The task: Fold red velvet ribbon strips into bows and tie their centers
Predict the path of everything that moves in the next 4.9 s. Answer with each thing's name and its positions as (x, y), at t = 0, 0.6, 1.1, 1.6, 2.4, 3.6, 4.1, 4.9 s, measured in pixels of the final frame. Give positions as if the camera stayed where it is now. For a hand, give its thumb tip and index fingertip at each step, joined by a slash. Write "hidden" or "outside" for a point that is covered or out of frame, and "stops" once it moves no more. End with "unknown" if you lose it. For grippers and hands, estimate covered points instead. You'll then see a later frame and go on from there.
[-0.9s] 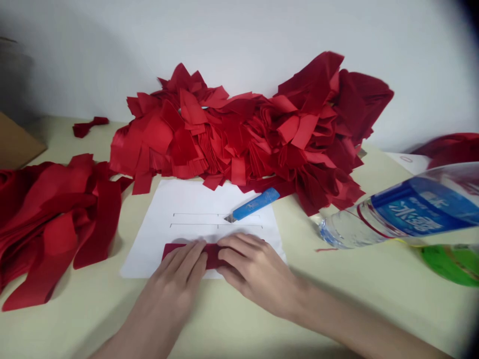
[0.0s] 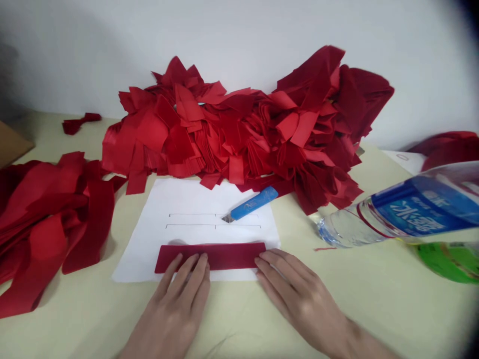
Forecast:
red velvet ribbon strip: (212, 256) (213, 256) (214, 255) (214, 256) (210, 259) (217, 256) (221, 250) (225, 269)
left hand: (189, 292)/(210, 269) (188, 289)/(209, 268) (190, 282)/(209, 265) (194, 274)/(211, 268) (203, 241)/(208, 256) (209, 242)/(215, 246) (206, 238)/(209, 250) (217, 278)/(226, 289)
right hand: (266, 278)/(255, 266) (272, 275)/(259, 262) (270, 276)/(257, 265) (273, 284)/(261, 263) (220, 272)/(225, 280) (228, 248)/(228, 253) (239, 256)/(240, 248) (240, 282)/(239, 292)

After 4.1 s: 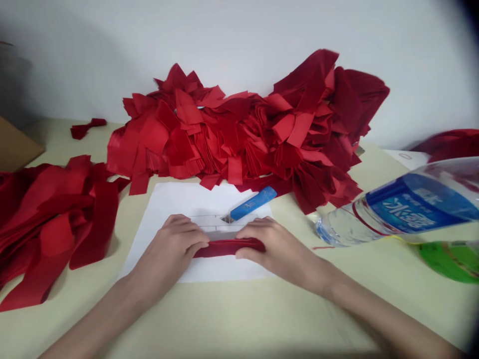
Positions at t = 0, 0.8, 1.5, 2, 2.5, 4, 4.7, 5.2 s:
red velvet ribbon strip: (219, 247) (222, 266) (224, 265) (225, 263) (225, 260) (224, 258) (225, 260) (221, 278)
left hand: (204, 236)/(207, 248) (214, 274)/(223, 285) (213, 256)/(216, 271) (214, 250)/(214, 267) (212, 247)/(216, 261) (213, 271)/(218, 276) (219, 257)/(215, 269) (210, 263)/(203, 278)
right hand: (236, 253)/(237, 246) (237, 279)/(236, 289) (234, 262)/(233, 269) (234, 259)/(237, 261) (233, 259)/(236, 257) (234, 271)/(236, 270) (231, 258)/(235, 262) (227, 271)/(224, 271)

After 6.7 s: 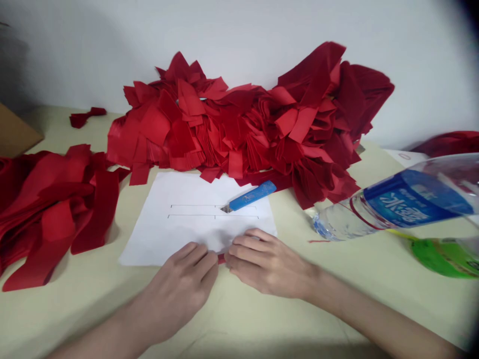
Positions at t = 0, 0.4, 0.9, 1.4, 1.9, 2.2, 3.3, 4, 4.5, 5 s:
red velvet ribbon strip: (222, 258) (221, 255) (220, 254) (233, 237) (239, 244) (242, 246) (234, 249) (237, 253) (234, 247) (233, 243)
plastic water bottle wound with red thread: (404, 197) (404, 197) (404, 197) (404, 197) (404, 197) (404, 197) (404, 197) (404, 197) (419, 198) (398, 199)
left hand: (207, 272)/(214, 274) (210, 256)/(208, 269) (217, 253)/(219, 261) (237, 237)/(237, 246) (241, 243)/(237, 252) (242, 250)/(237, 268) (233, 258)/(230, 262) (237, 258)/(236, 262) (237, 242)/(242, 244) (240, 239)/(242, 243)
right hand: (235, 268)/(232, 265) (227, 265)/(229, 256) (226, 249)/(232, 249) (261, 223)/(256, 206) (243, 240)/(228, 231) (241, 249)/(241, 246) (313, 233)/(297, 231) (337, 256)/(329, 253) (253, 246)/(252, 258) (238, 239)/(242, 231)

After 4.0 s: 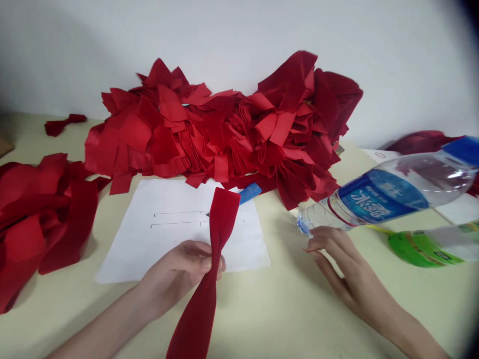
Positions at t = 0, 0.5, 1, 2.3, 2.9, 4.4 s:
red velvet ribbon strip: (216, 260) (214, 254) (212, 250) (209, 250) (220, 273) (219, 270)
plastic water bottle wound with red thread: (382, 196) (369, 199) (351, 199) (359, 199) (361, 200) (352, 207)
left hand: (216, 266)/(214, 270) (217, 249)/(222, 251) (220, 245)/(222, 249) (212, 246)/(211, 255) (223, 277)/(229, 256) (219, 265)/(197, 250)
right hand: (316, 255)/(309, 252) (231, 252)/(230, 265) (218, 246)/(221, 237) (225, 247)/(225, 256) (230, 269)/(225, 273) (232, 276)/(232, 289)

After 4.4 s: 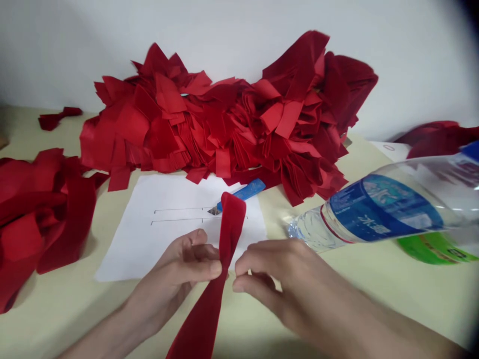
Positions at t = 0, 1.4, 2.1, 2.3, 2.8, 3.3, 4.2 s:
red velvet ribbon strip: (224, 271) (227, 273) (225, 272) (224, 266) (219, 251) (218, 248) (214, 248)
plastic water bottle wound with red thread: (381, 207) (376, 218) (374, 224) (376, 226) (375, 225) (374, 224) (357, 194)
left hand: (224, 266)/(200, 249) (226, 272)/(203, 254) (230, 268)/(223, 265) (226, 257)/(226, 251) (226, 254)/(219, 251) (222, 248)/(225, 250) (220, 239)/(228, 246)
right hand: (237, 278)/(237, 290) (241, 287)/(241, 304) (223, 272)/(208, 264) (223, 264)/(217, 264) (218, 244)/(226, 253) (225, 238)/(229, 248) (243, 214)/(228, 199)

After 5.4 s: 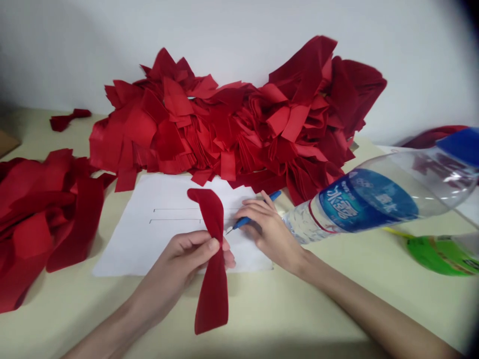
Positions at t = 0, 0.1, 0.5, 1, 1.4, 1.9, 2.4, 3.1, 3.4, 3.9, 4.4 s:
red velvet ribbon strip: (218, 245) (215, 244) (223, 252) (225, 252) (225, 251) (229, 251) (222, 250) (215, 238) (220, 242) (226, 254) (229, 262)
left hand: (222, 237)/(230, 252) (220, 237)/(228, 250) (228, 244)/(231, 269) (230, 256)/(237, 248) (226, 251)/(221, 250) (231, 257)/(231, 250) (222, 254)/(221, 259) (202, 242)/(204, 237) (202, 250)/(214, 241) (207, 269)/(222, 263) (208, 292)/(225, 275)
right hand: (250, 222)/(237, 221) (249, 226)/(231, 218) (224, 256)/(232, 255) (239, 245)/(235, 254) (236, 248)/(234, 257) (235, 245)/(234, 253) (230, 250)/(228, 252) (249, 231)/(240, 211) (236, 239)/(231, 232) (236, 248)/(236, 257) (238, 256)/(239, 263)

